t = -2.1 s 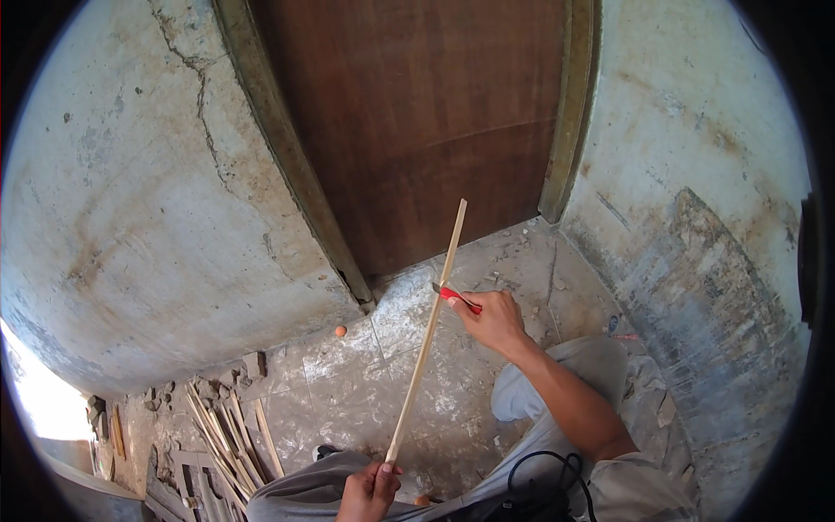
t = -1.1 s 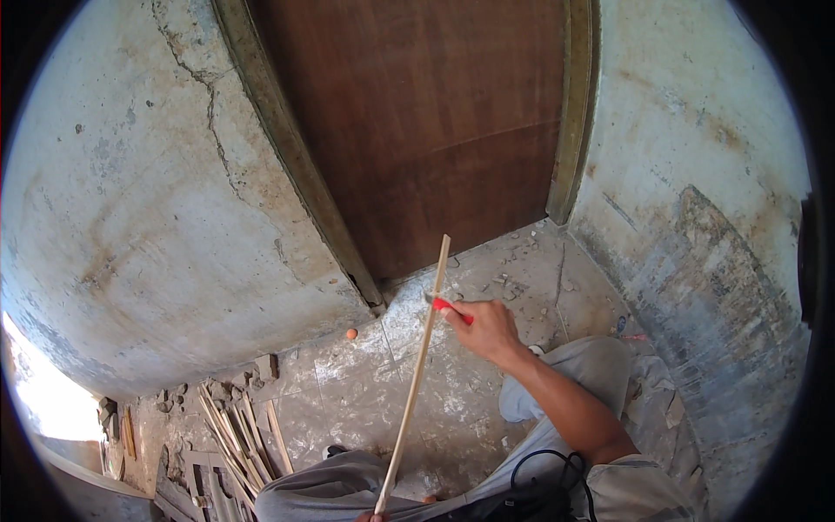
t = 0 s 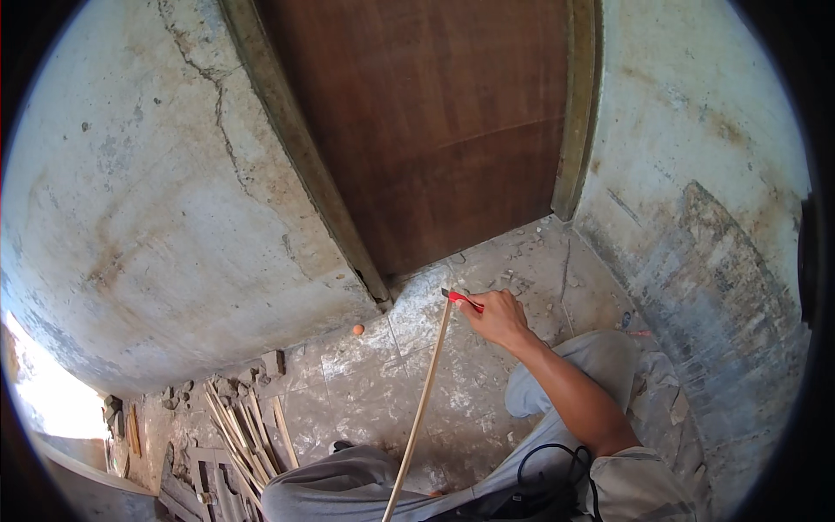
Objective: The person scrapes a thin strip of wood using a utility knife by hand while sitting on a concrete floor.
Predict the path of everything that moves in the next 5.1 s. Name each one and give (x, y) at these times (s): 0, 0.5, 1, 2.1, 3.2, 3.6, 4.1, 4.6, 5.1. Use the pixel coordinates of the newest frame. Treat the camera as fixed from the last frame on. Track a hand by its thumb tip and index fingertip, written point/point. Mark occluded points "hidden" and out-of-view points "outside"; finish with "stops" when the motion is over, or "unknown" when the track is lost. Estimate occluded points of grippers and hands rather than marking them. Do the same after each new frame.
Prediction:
thin wooden strip: (420, 408) (399, 418) (367, 353) (396, 318) (408, 334) (405, 337) (401, 349) (401, 353) (396, 340)
red utility knife: (461, 299) (479, 285) (448, 313) (451, 299) (427, 347) (425, 348) (422, 351) (421, 350) (459, 311)
left hand: outside outside (344, 509)/(365, 519) (381, 403)/(402, 407) (390, 420)/(410, 425) (392, 425)/(407, 436) (393, 425)/(408, 437) (393, 424)/(407, 437) (384, 421)/(402, 431)
right hand: (461, 303)/(468, 308) (476, 291)/(483, 293) (451, 326)/(460, 308) (454, 313)/(460, 308) (427, 355)/(431, 339) (426, 356)/(431, 342) (423, 359)/(429, 344) (422, 357)/(428, 345) (456, 318)/(461, 311)

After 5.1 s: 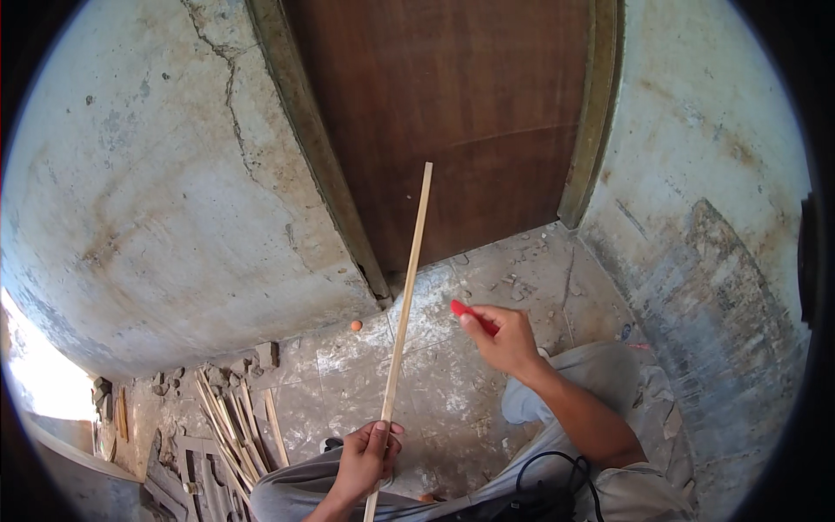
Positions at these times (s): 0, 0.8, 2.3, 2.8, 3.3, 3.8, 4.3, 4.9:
thin wooden strip: (399, 339) (408, 342) (404, 346) (404, 348) (406, 351) (413, 353) stops
red utility knife: (467, 313) (430, 369) (420, 394) (419, 391) (421, 381) (431, 358) stops
left hand: (383, 424)/(400, 434) (387, 421)/(405, 423) (394, 422)/(406, 415) (395, 424)/(405, 418) (397, 427)/(408, 421) stops
right hand: (464, 320)/(468, 313) (430, 378)/(436, 358) (423, 404)/(422, 391) (424, 400)/(421, 388) (427, 389)/(426, 377) (434, 368)/(436, 359) (432, 363)/(435, 354) (433, 362)/(437, 352)

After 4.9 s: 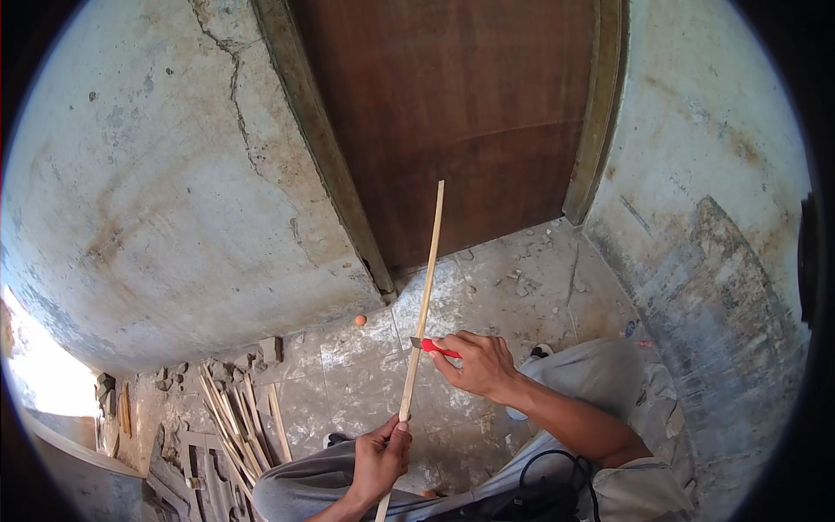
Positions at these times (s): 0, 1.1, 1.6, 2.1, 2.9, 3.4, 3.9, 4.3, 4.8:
thin wooden strip: (415, 351) (422, 350) (422, 347) (422, 346) (427, 339) (425, 350) (420, 365) (420, 377) (419, 383)
red utility knife: (434, 347) (444, 332) (446, 326) (448, 324) (457, 310) (458, 311) (455, 315) (462, 309) (462, 307)
left hand: (405, 425)/(415, 419) (407, 431)/(416, 429) (404, 435)/(413, 431) (404, 435)/(411, 426) (399, 449)/(406, 448) (384, 486)/(394, 489) (375, 510)/(386, 518) outside outside
right hand: (439, 356)/(443, 346) (446, 341)/(451, 333) (450, 335)/(454, 328) (449, 331)/(455, 323) (458, 315)/(464, 310) (458, 315)/(463, 310) (456, 318)/(461, 313) (461, 314)/(467, 310) (462, 313)/(468, 308)

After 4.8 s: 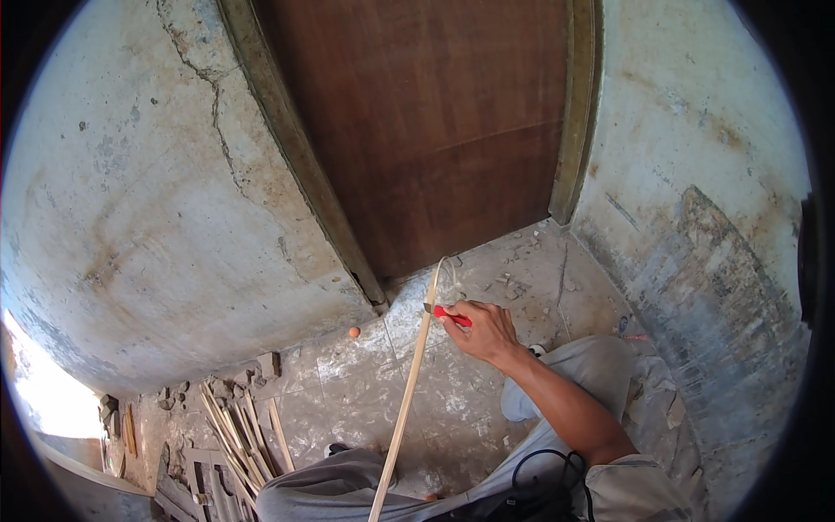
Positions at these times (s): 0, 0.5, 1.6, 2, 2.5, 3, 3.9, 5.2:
thin wooden strip: (410, 390) (404, 404) (398, 371) (413, 345) (431, 358) (429, 359) (429, 361) (402, 352)
red utility knife: (446, 315) (442, 323) (470, 319) (468, 320) (453, 340) (454, 343) (456, 343) (418, 393)
left hand: outside outside (375, 492)/(387, 496) (393, 417)/(414, 417) (413, 425)/(432, 424) (426, 429)/(423, 415) (410, 417)/(420, 410) (395, 417)/(412, 413)
right hand: (447, 320)/(453, 315) (446, 324)/(452, 318) (458, 300)/(456, 307) (445, 312)/(441, 319) (429, 345)/(429, 349) (428, 349)/(431, 352) (429, 348)/(436, 352) (422, 403)/(419, 382)

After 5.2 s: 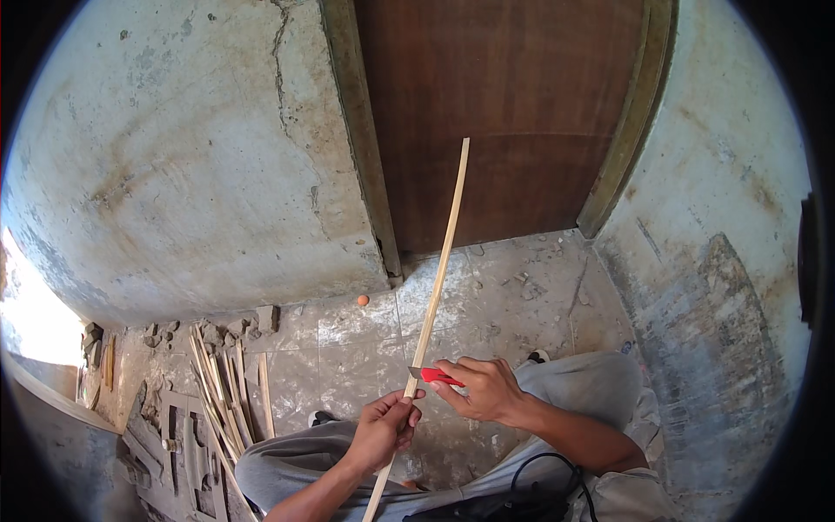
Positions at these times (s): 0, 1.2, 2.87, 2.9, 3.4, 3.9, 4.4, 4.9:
thin wooden strip: (427, 330) (425, 336) (456, 327) (457, 327) (462, 325) (455, 320) (446, 334) (438, 347)
red utility knife: (436, 376) (437, 366) (488, 316) (489, 315) (496, 308) (485, 312) stops
left hand: (406, 397)/(424, 395) (404, 401)/(421, 408) (412, 421)/(426, 420) (412, 421)/(425, 421) (410, 427)/(418, 423) (397, 448)/(403, 461) (378, 478)/(386, 481) (370, 502)/(379, 499)
right hand: (439, 387)/(439, 364) (438, 375)/(445, 359) (483, 324)/(490, 310) (485, 323)/(491, 309) (494, 312)/(502, 302) (482, 321)/(491, 309) stops

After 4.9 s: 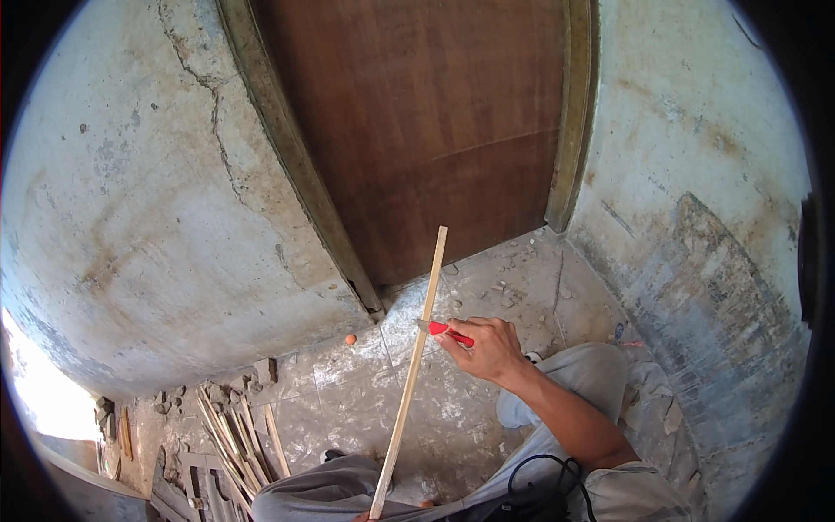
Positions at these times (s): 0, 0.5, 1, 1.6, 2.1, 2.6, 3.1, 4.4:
thin wooden strip: (412, 373) (413, 393) (378, 360) (402, 347) (403, 353) (404, 355) (404, 359) (414, 355)
red utility knife: (445, 331) (486, 298) (428, 368) (426, 371) (423, 374) (422, 373) (424, 363) (436, 337)
left hand: outside/(384, 520) outside (370, 479)/(383, 478) (395, 438)/(404, 429) (394, 446)/(405, 439) (395, 449)/(399, 443) (397, 452)/(399, 445) (390, 464)/(393, 463)
right hand: (442, 340)/(448, 327) (476, 299)/(481, 297) (426, 370)/(429, 356) (422, 380)/(427, 365) (419, 382)/(424, 367) (419, 382)/(425, 367) (420, 373)/(429, 360) (432, 344)/(441, 334)

